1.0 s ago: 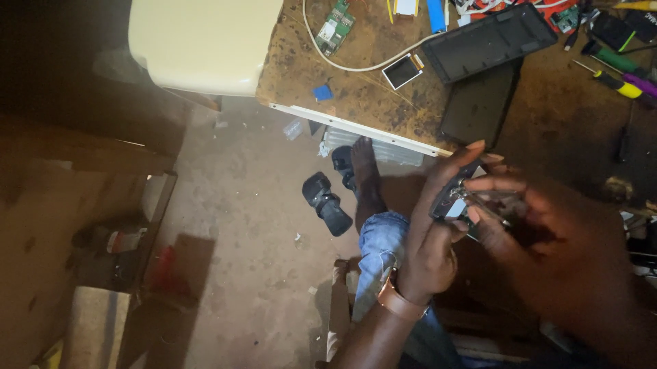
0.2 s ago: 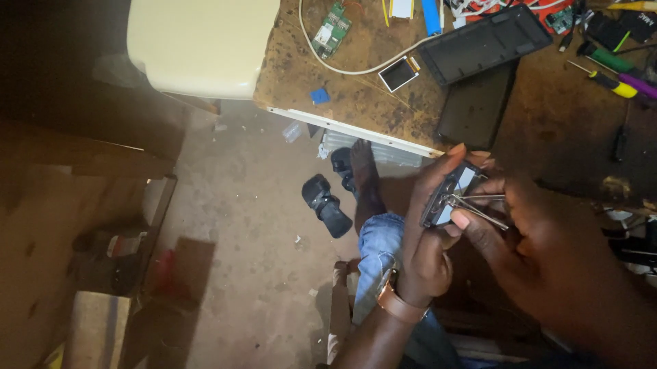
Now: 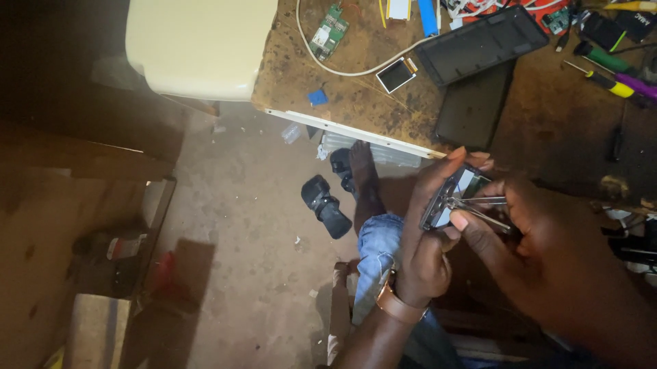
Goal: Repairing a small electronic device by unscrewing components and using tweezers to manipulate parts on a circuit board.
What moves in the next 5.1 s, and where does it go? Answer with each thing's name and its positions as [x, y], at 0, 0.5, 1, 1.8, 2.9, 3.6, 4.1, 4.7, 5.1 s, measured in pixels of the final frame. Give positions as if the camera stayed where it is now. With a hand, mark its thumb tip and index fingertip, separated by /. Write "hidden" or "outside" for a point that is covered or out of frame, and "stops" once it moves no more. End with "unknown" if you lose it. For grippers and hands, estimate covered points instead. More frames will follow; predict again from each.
opened device with green circuit board: [457, 202] [459, 204] [463, 206] [477, 211] [530, 193] [563, 151] [597, 144] [585, 161] [570, 160]
metal nail clipper: [477, 208] [479, 211] [482, 213] [512, 197] [574, 191] [620, 150] outside [646, 113] [638, 111]
left hand: [456, 219]/[461, 155] [459, 223]/[466, 158] [461, 224]/[471, 162] [475, 225]/[478, 167] [473, 127]/[552, 98] [536, 84]/[610, 83] [578, 74]/[626, 76] [566, 93]/[580, 82] [534, 127]/[556, 90]
right hand: [463, 225]/[474, 204] [467, 230]/[473, 204] [468, 230]/[464, 206] [492, 224]/[507, 214] [527, 130]/[542, 139] outside [652, 104]/outside [637, 124]/[643, 96] [627, 121]/[627, 91]

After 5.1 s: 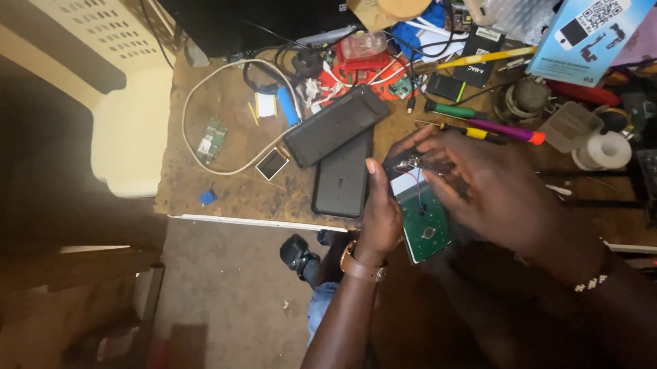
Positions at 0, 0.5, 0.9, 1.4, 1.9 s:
left hand: [385, 184]/[387, 152] [369, 167]/[428, 133] [367, 171]/[423, 129] [364, 178]/[421, 133] [368, 181]/[423, 135]
right hand: [426, 176]/[420, 151] [425, 176]/[425, 152] [418, 183]/[417, 162] [422, 186]/[433, 165] [421, 188]/[424, 160]

